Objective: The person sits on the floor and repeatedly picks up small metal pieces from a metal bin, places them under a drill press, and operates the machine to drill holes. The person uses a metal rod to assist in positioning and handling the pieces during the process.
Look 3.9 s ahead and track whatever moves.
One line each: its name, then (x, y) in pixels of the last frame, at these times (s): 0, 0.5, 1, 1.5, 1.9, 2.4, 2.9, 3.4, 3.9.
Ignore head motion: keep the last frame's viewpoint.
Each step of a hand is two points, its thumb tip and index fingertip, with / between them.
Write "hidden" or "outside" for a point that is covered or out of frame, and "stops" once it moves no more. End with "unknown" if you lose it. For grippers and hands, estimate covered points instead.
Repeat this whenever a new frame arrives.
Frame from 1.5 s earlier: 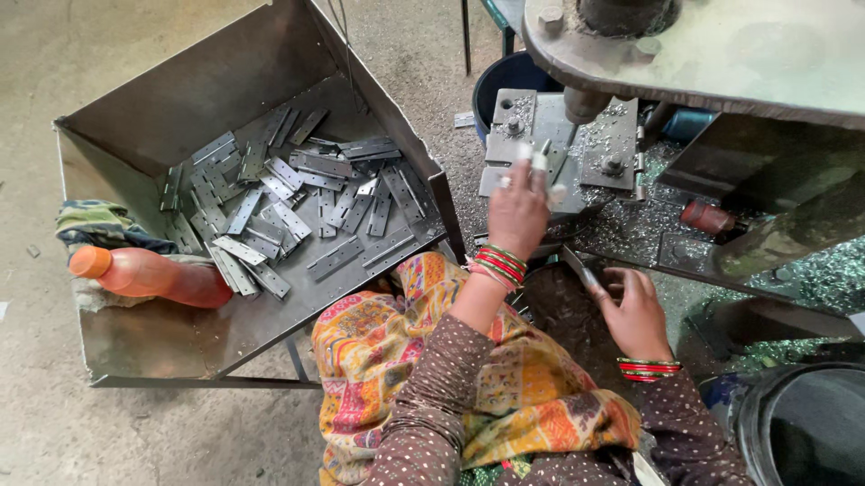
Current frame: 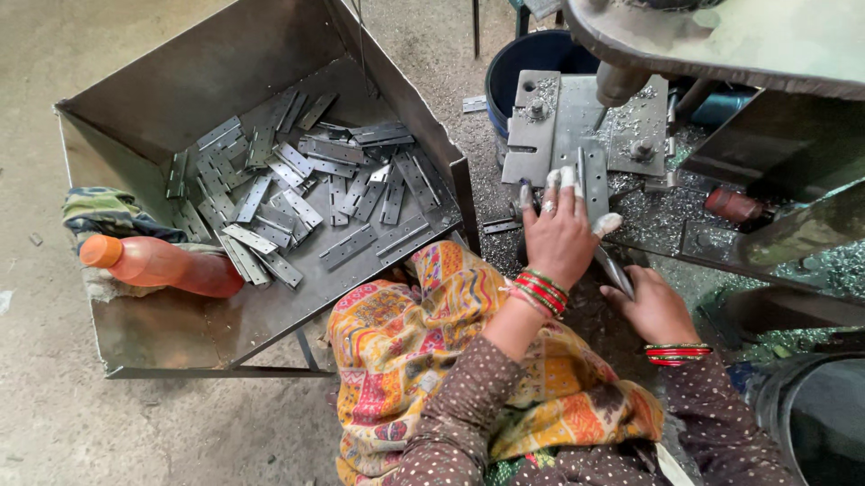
steel hinge: (591, 182) (590, 161) (589, 154) (585, 141) (584, 136) (584, 137) (584, 117) (586, 115) (586, 98)
left hand: (599, 227)/(573, 193) (591, 184)/(574, 165) (578, 188)/(570, 169) (576, 177)/(569, 164) (572, 179)/(567, 166) (576, 188)/(570, 179) (577, 174)/(573, 167) (578, 173)/(574, 167) (576, 157)/(574, 156)
right hand: (604, 290)/(627, 273) (603, 299)/(627, 281) (603, 299)/(632, 294) (604, 296)/(635, 291) (597, 302)/(626, 295) (599, 301)/(626, 294) (601, 301)/(627, 297) (596, 301)/(623, 299) (591, 303)/(615, 298)

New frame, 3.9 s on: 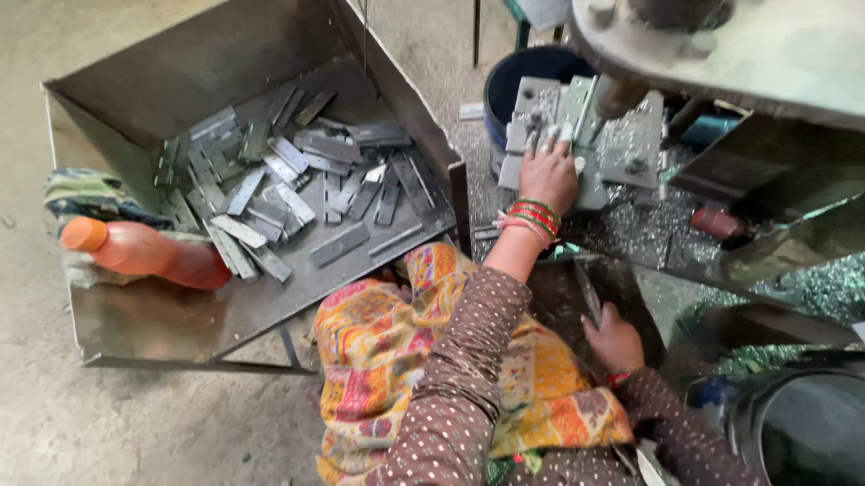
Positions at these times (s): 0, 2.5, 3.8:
metal rod handle: (589, 294) hidden (599, 273)
left hand: (570, 168)/(568, 167) (309, 246)/(311, 238) (563, 202)/(558, 190)
right hand: (577, 312)/(600, 308) (614, 247)/(629, 243) (599, 291)/(617, 273)

